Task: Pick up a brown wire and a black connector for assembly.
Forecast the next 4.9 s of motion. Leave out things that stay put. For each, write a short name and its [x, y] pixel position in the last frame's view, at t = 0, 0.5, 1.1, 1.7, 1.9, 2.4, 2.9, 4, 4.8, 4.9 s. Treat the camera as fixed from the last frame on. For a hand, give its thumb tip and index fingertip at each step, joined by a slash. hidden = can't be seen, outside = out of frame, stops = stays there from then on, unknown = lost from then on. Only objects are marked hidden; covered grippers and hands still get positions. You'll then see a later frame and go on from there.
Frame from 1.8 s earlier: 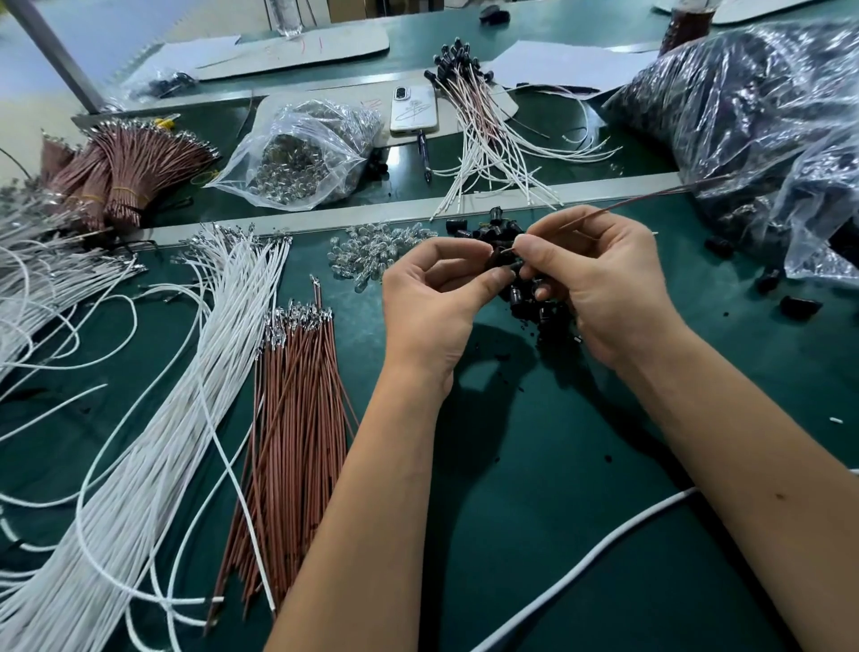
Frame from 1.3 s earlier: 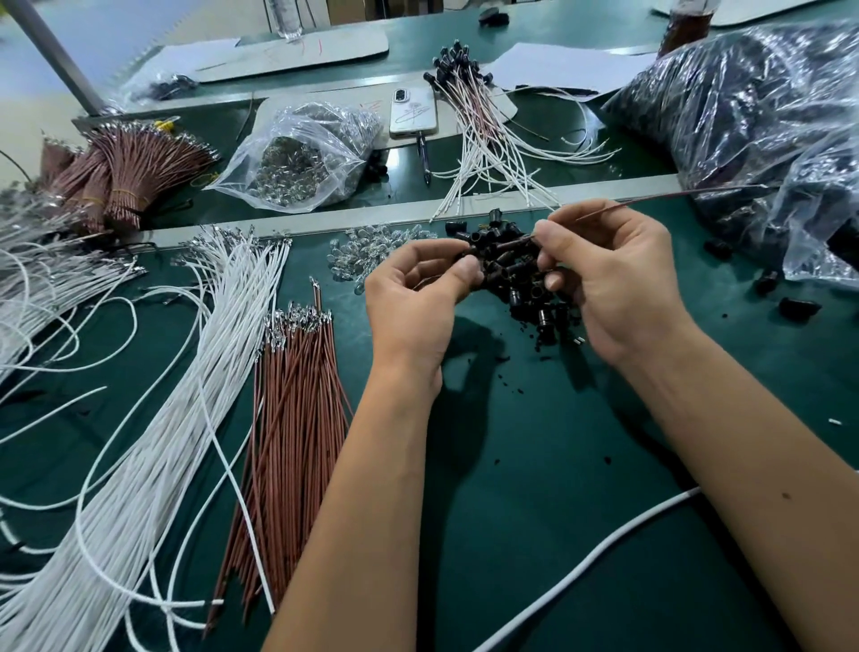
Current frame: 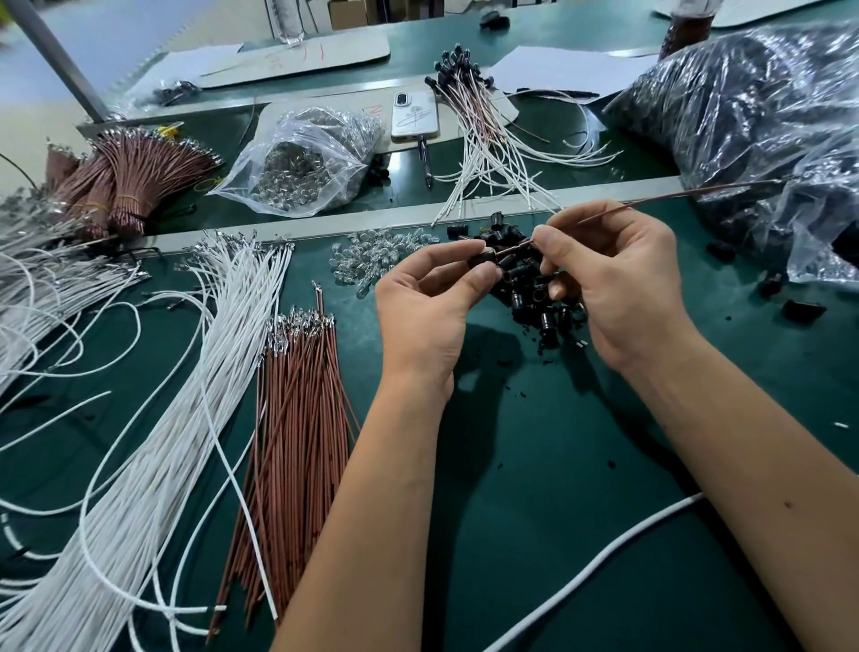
brown wire: [636, 204] [635, 202] [642, 198] [643, 199] [642, 200] [636, 206] [632, 204] [630, 206] [613, 222] [615, 224]
small black connector: [483, 257] [487, 256] [499, 258] [509, 256] [510, 258] [504, 252] [508, 249] stops
left hand: [496, 278]/[483, 254] [492, 266]/[484, 254] [492, 257]/[495, 261] [499, 256]/[501, 260] [502, 258]/[500, 260] [506, 270]/[500, 257] [507, 262]/[504, 263] [505, 264]/[500, 255] [513, 261]/[501, 254] [512, 264]/[503, 258]
right hand: [533, 235]/[550, 232] [529, 238]/[548, 235] [532, 235]/[550, 231] [523, 241]/[539, 240] [522, 241]/[539, 242] [529, 236]/[549, 233] [533, 235]/[551, 228] [524, 245]/[544, 240] [527, 239]/[536, 239] [528, 237]/[531, 239]

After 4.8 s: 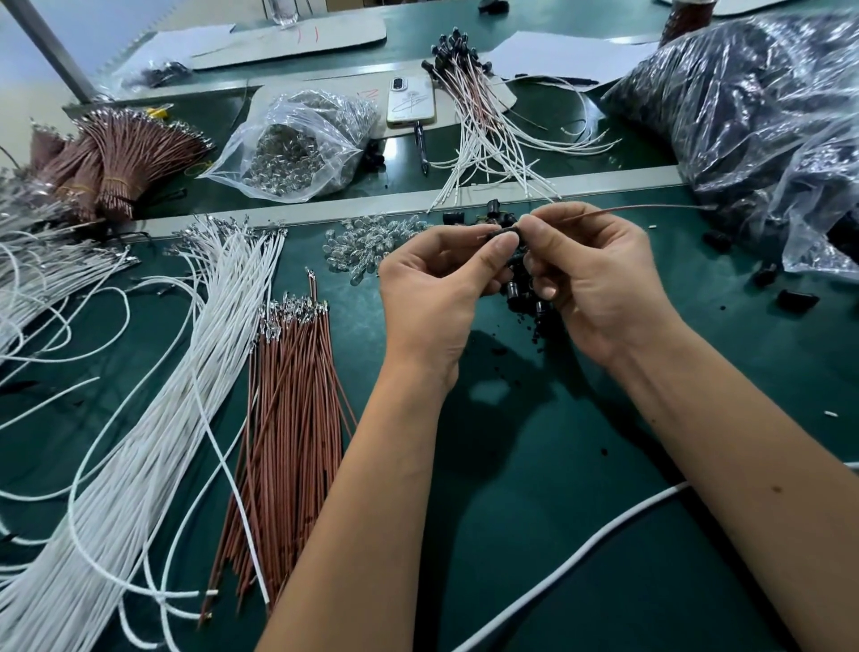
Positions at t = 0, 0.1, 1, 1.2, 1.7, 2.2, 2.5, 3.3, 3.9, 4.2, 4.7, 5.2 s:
brown wire: [611, 208] [612, 210] [581, 169] [516, 227] [421, 227] [421, 230] [403, 204] [438, 221] [482, 315] [495, 324] [508, 335] [512, 338]
small black connector: [511, 235] [510, 238] [537, 271] [532, 265] [470, 240] [477, 242] [476, 244] [463, 247] [463, 251] [464, 249] [480, 238] [478, 238]
left hand: [509, 248]/[497, 240] [508, 251]/[499, 245] [544, 290]/[540, 275] [543, 278]/[542, 271] [463, 225]/[484, 233] [474, 229]/[493, 241] [478, 234]/[476, 236] [462, 231]/[462, 235] [464, 237]/[463, 234] [474, 246]/[461, 232] [472, 244]/[473, 230] [467, 231]/[476, 237]
right hand: [524, 225]/[532, 225] [524, 223]/[527, 226] [540, 205]/[545, 240] [542, 189]/[520, 222] [513, 224]/[493, 259] [494, 237]/[492, 242] [484, 258]/[490, 266] [470, 285]/[482, 308] [473, 308]/[487, 339] [485, 321]/[496, 353] [479, 281]/[488, 302] [487, 269]/[488, 290]

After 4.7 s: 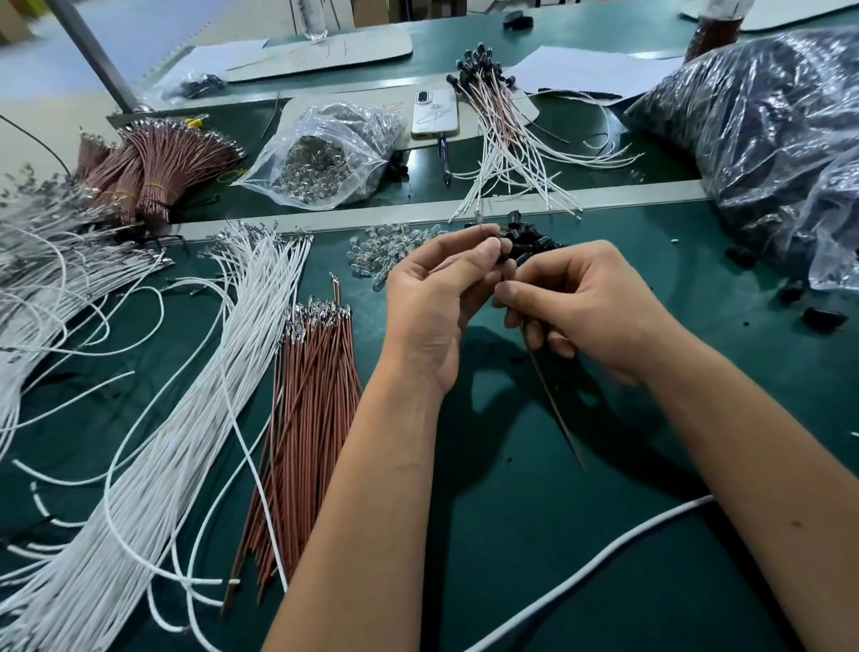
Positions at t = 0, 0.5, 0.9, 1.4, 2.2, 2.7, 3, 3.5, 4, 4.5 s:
brown wire: [528, 344] [531, 347] [531, 349] [530, 352] [537, 364] [533, 355] [534, 356] [570, 376] [565, 372] [568, 367]
small black connector: [502, 249] [500, 248] [510, 252] [507, 239] [499, 226] [510, 224] [520, 226] [515, 229] [505, 237] [507, 235]
left hand: [494, 254]/[496, 241] [489, 242]/[498, 248] [507, 254]/[500, 244] [510, 253]/[503, 240] [508, 248]/[495, 231] [519, 252]/[513, 225] [529, 256]/[520, 229] [474, 232]/[503, 235] [519, 258]/[508, 244] [520, 262]/[510, 238]
right hand: [500, 291]/[508, 311] [508, 279]/[508, 300] [501, 285]/[508, 306] [501, 294]/[512, 313] [499, 305]/[511, 323] [514, 259]/[515, 263] [512, 260]/[520, 257] [519, 266]/[530, 270] [509, 271]/[521, 281] [510, 267]/[520, 270]

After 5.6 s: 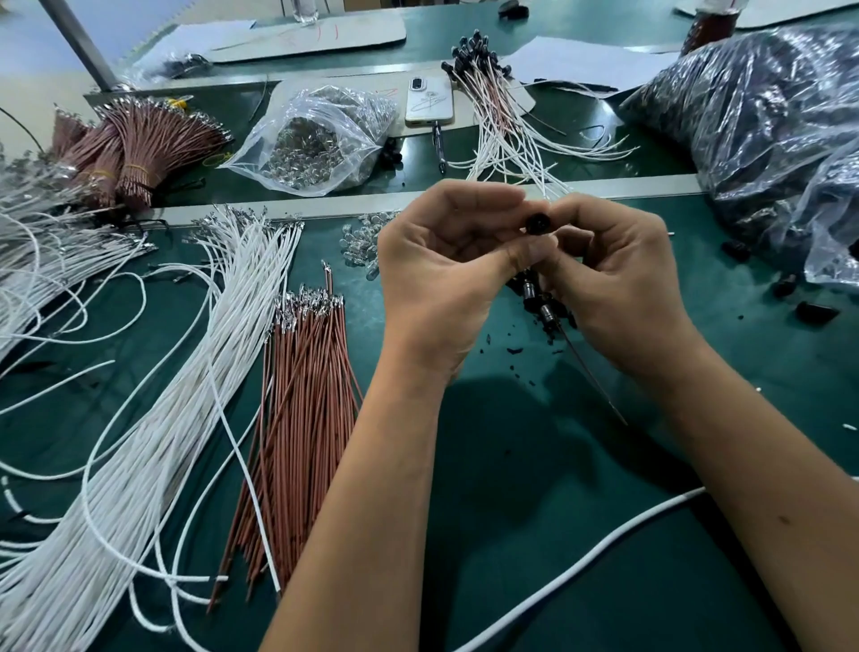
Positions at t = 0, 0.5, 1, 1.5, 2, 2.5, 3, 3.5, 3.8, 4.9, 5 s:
brown wire: [570, 344] [567, 348] [568, 314] [561, 309] [562, 311] [563, 310] [533, 321] [139, 431] [155, 422] hidden hidden
small black connector: [538, 226] [535, 228] [499, 232] [499, 237] [492, 246] [488, 249] [433, 218] [88, 272] [105, 265] hidden hidden
white wire: [225, 418] [225, 418] [225, 418] [225, 418] [225, 418] [225, 418] [225, 418] [215, 417] [217, 370] [572, 200] [557, 197]
left hand: [546, 260]/[518, 214] [549, 259]/[518, 214] [511, 248]/[506, 233] [515, 252]/[507, 242] [516, 252]/[509, 247] [511, 253]/[507, 249] [441, 204]/[439, 211] [77, 252]/[95, 261] [91, 249]/[103, 256] [524, 278]/[520, 268] [517, 272]/[514, 264]
right hand: [523, 240]/[530, 237] [523, 243]/[531, 241] [516, 257]/[512, 267] [515, 253]/[511, 266] [516, 255]/[513, 269] [511, 262]/[513, 276] [476, 240]/[479, 244] [200, 401]/[229, 386] [177, 354]/[219, 367] [571, 165]/[563, 191] [535, 216]/[531, 237]

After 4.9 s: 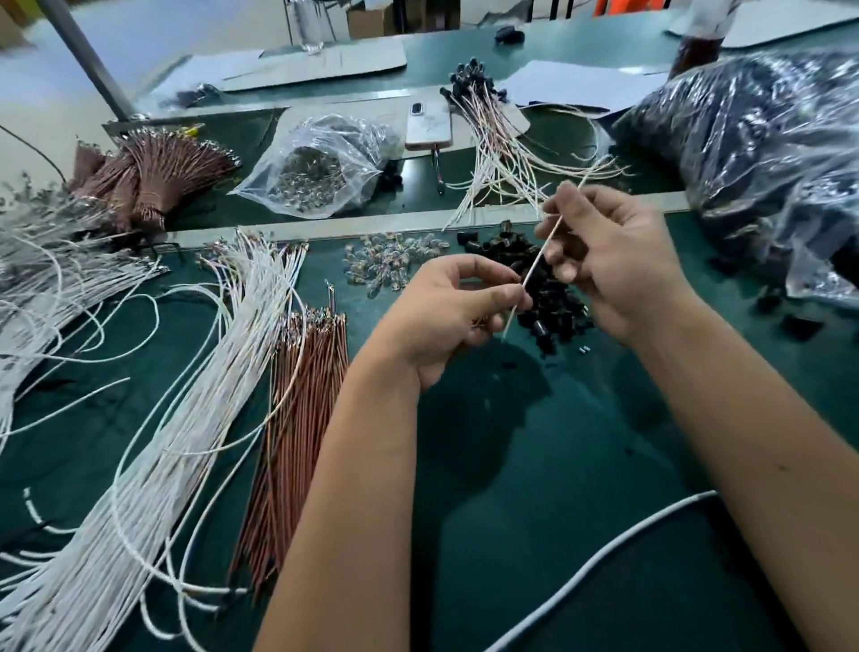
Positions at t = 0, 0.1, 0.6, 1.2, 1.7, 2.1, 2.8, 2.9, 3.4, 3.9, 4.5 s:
white wire: [558, 223] [545, 220] [536, 233] [596, 203] [601, 199] [616, 198] [625, 199] [620, 205] [609, 211] stops
left hand: [516, 296]/[512, 287] [510, 291]/[506, 283] [516, 293]/[506, 284] [509, 316]/[507, 290] [511, 309]/[505, 281] [525, 311]/[516, 277] [492, 303]/[497, 285] [486, 306]/[504, 291] [497, 301]/[511, 298] [499, 295]/[517, 301] [501, 294]/[523, 299]
right hand: [558, 190]/[551, 214] [526, 237]/[523, 257] [522, 265]/[526, 273] [552, 228]/[574, 225] [558, 221]/[577, 215] [578, 213]/[599, 212] [575, 218]/[590, 216] [568, 227]/[584, 223] [561, 234]/[577, 232] [557, 233]/[573, 229] [555, 236]/[569, 234]

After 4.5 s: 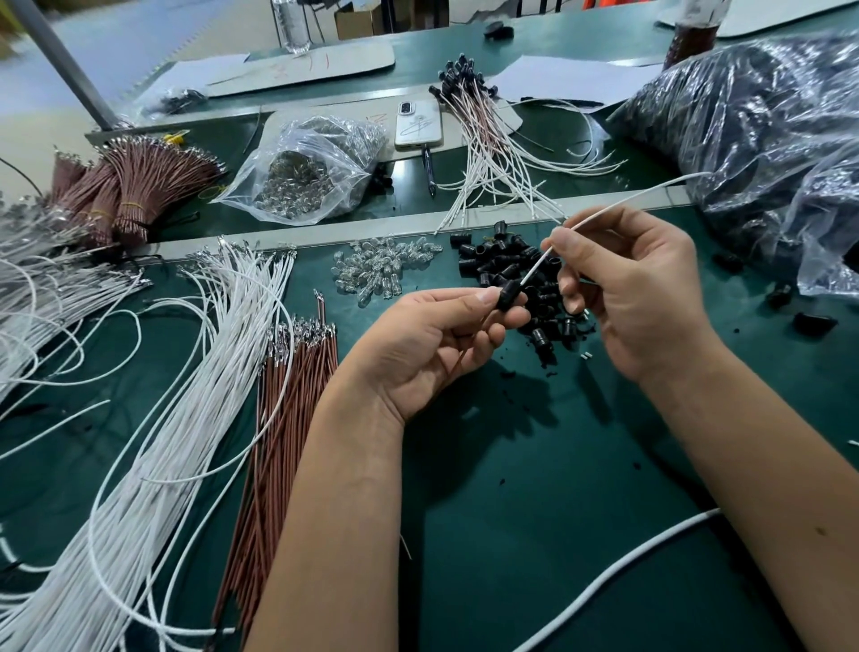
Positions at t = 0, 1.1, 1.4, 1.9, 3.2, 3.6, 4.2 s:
brown wire: [456, 366] [450, 372] [449, 371] [450, 394] [455, 395] [450, 393] [508, 423]
small black connector: [509, 294] [510, 292] [508, 294] [521, 300] [516, 305] [514, 306] [487, 284]
white wire: [604, 210] [588, 217] [584, 220] [586, 222] [573, 217] [573, 220] [471, 232]
left hand: [497, 302]/[520, 306] [499, 298]/[515, 299] [498, 296]/[509, 298] [515, 306]/[526, 301] [514, 304]/[520, 305] [516, 302]/[520, 304] [488, 277]/[484, 268]
right hand: [551, 238]/[567, 235] [527, 258]/[544, 258] [528, 256]/[544, 259] [520, 263]/[541, 262] [518, 276]/[526, 288] [528, 253]/[526, 279] [491, 278]/[494, 296]

